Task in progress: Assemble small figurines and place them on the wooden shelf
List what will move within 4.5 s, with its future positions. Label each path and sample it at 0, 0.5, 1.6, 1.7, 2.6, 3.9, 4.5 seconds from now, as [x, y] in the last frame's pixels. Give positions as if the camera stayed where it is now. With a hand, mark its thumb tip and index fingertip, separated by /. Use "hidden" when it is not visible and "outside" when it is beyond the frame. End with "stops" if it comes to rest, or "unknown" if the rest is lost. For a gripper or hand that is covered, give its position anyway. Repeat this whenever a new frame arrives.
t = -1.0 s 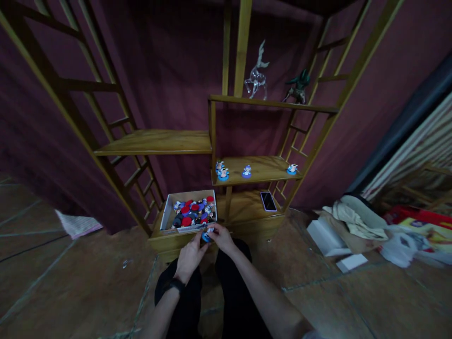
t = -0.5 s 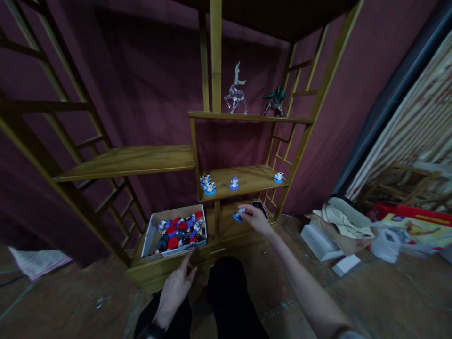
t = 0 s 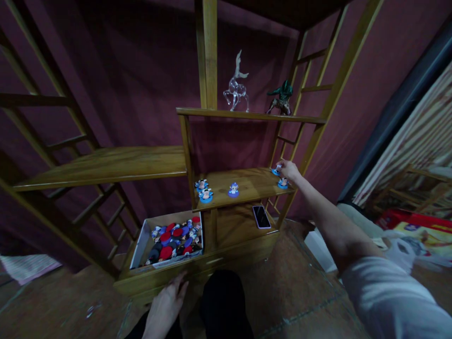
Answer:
left hand: [185, 283]/[187, 274] [186, 284]/[191, 278] [180, 287]/[186, 278] [179, 286]/[185, 279] [180, 283]/[185, 279] [140, 238]/[135, 234] [132, 234]/[127, 230]

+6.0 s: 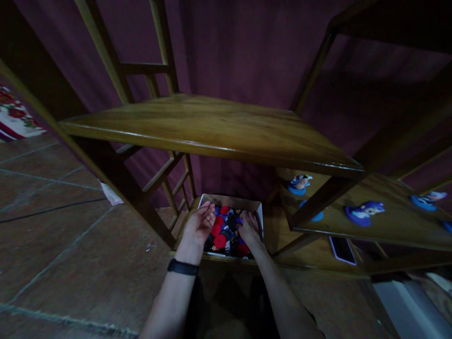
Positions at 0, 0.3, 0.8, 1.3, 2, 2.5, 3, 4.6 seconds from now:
round purple base: [240, 220] [246, 211] [231, 209] [228, 209] [228, 210] [235, 215] stops
left hand: [209, 208]/[209, 203] [223, 214]/[223, 208] [229, 212]/[227, 208] [223, 213]/[222, 208] [224, 212]/[222, 208] [233, 215]/[232, 213] [235, 214]/[231, 215] [236, 215]/[234, 217]
right hand: [240, 225]/[239, 219] [249, 210]/[249, 206] [249, 209]/[243, 205] [244, 225]/[242, 216] [249, 210]/[249, 209] [249, 212]/[249, 206] [245, 213]/[245, 206] [244, 216]/[245, 208]

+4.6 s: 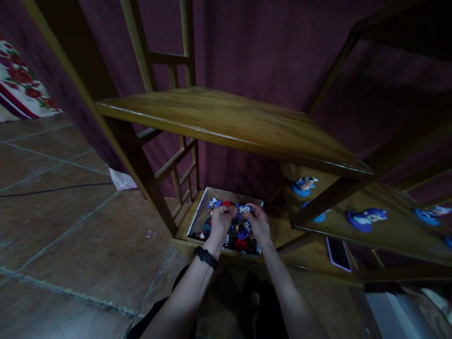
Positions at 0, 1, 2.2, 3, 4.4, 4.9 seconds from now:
left hand: [238, 210]/[236, 211] [240, 211]/[237, 209] [245, 212]/[244, 209] [245, 210]/[244, 203] [242, 210]/[244, 208] [242, 210]/[241, 201]

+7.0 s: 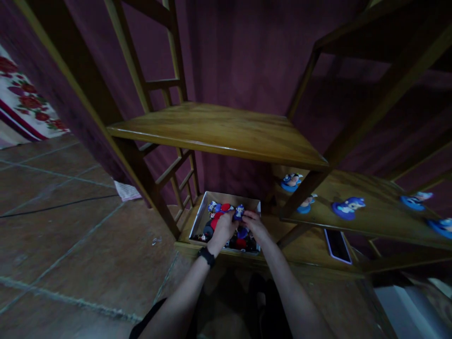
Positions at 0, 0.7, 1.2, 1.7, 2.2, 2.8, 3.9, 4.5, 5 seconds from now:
round purple base: [237, 218] [234, 218] [233, 225] [239, 276] [245, 296] [250, 312] [248, 301] [242, 301] [243, 302]
purple and white figurine: [239, 211] [238, 214] [236, 218] [243, 266] [246, 284] [253, 297] [250, 288] [245, 288] [244, 289]
left hand: [239, 223]/[240, 216] [236, 226]/[238, 217] [236, 231]/[238, 226] [247, 286]/[246, 273] [246, 299]/[243, 274] [248, 329]/[249, 294] [242, 300]/[246, 279] [246, 298]/[241, 286] [244, 297]/[242, 289]
right hand: [241, 217]/[239, 214] [236, 219]/[236, 215] [238, 226]/[239, 223] [248, 282]/[247, 271] [251, 303]/[250, 284] [256, 315]/[257, 294] [255, 316]/[254, 294] [248, 307]/[246, 292] [246, 303]/[242, 289]

